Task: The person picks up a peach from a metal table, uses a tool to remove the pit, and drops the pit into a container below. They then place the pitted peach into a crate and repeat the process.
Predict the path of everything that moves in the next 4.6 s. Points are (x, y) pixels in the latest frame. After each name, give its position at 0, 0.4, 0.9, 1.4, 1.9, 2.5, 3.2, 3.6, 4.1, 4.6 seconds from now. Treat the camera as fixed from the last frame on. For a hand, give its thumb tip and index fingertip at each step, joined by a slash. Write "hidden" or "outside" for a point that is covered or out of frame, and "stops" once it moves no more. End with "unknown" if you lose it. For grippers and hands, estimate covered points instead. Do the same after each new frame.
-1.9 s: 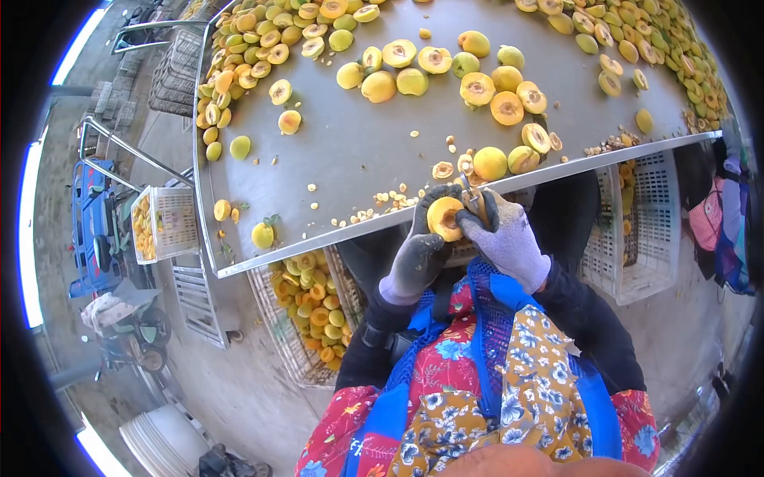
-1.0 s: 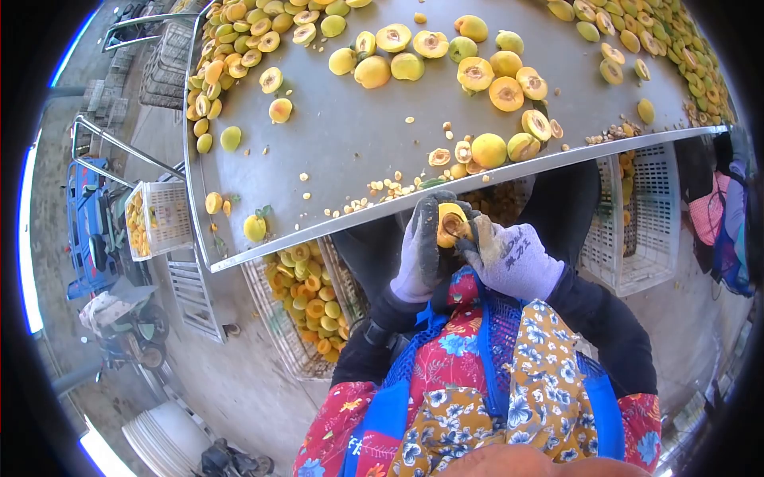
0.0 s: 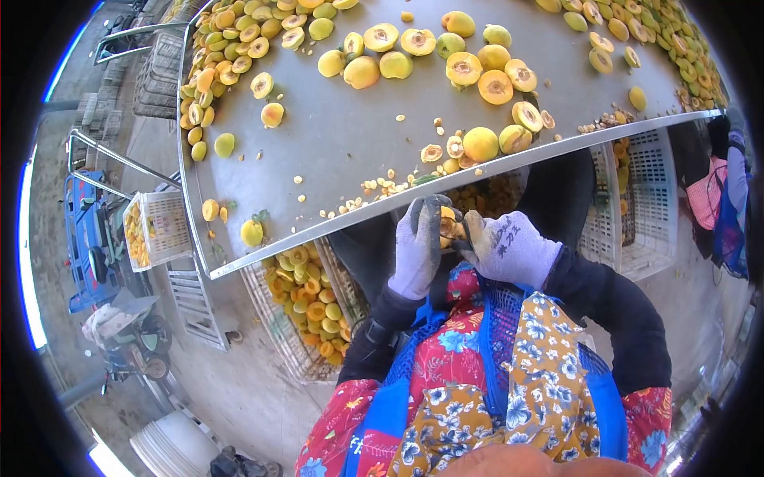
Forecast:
pitting tool with metal loop: (462, 231) (463, 233) (469, 241) (460, 236) (489, 226) (511, 194) (472, 218) (486, 208) (490, 225) (479, 225)
yellow peach half: (448, 225) (450, 216) (458, 219) (453, 212) (309, 265) hidden hidden hidden hidden hidden
yellow peach half: (480, 144) (480, 144) (480, 144) (480, 144) (480, 144) (448, 141) (461, 211) (463, 200) (462, 206) (466, 211)
left hand: (434, 202)/(449, 205) (432, 200)/(446, 196) (437, 200)/(464, 203) (423, 195)/(457, 192) (322, 254)/(302, 244) (451, 153)/(452, 123) (443, 192)/(454, 182) (447, 185)/(460, 170) (456, 223)/(459, 177) (468, 241)/(453, 186)
right hand: (464, 251)/(476, 224) (456, 242)/(453, 244) (471, 219)/(469, 254) (464, 224)/(457, 251) (493, 211)/(487, 237) (510, 209)/(512, 207) (475, 240)/(486, 223) (488, 230)/(498, 216) (488, 248)/(502, 231) (479, 241)/(484, 235)

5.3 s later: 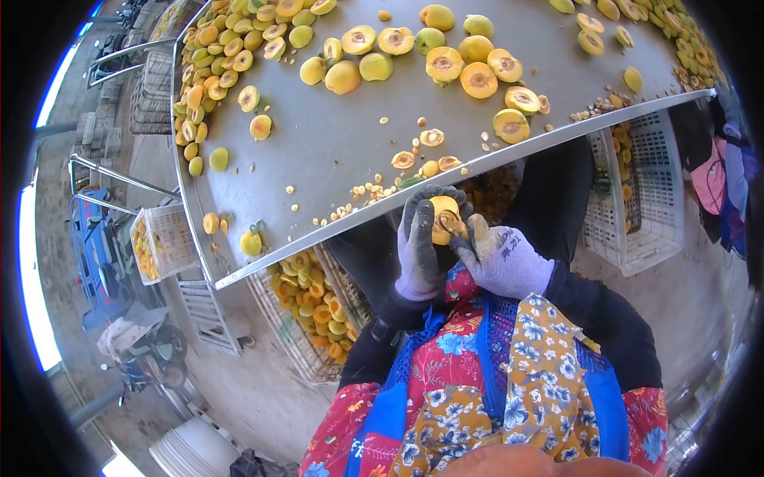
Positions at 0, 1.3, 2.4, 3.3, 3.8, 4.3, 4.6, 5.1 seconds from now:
pitting tool with metal loop: (458, 228) (460, 234) (518, 191) (457, 225) (465, 238) (464, 240) (482, 231) (500, 208)
yellow peach half: (511, 125) (511, 125) (477, 129) (443, 209) (456, 209) (455, 213) (419, 208) hidden
left hand: (419, 204)/(448, 192) (429, 221)/(433, 201) (482, 138)/(476, 117) (427, 203)/(429, 189) (444, 206)/(447, 192) (435, 201)/(455, 192) (390, 193)/(415, 186) (444, 106)/(416, 99)
right hand: (460, 249)/(472, 231) (473, 222)/(462, 255) (518, 208)/(521, 206) (454, 242)/(462, 249) (469, 221)/(471, 256) (467, 223)/(466, 256) (488, 215)/(482, 250) (504, 205)/(500, 227)

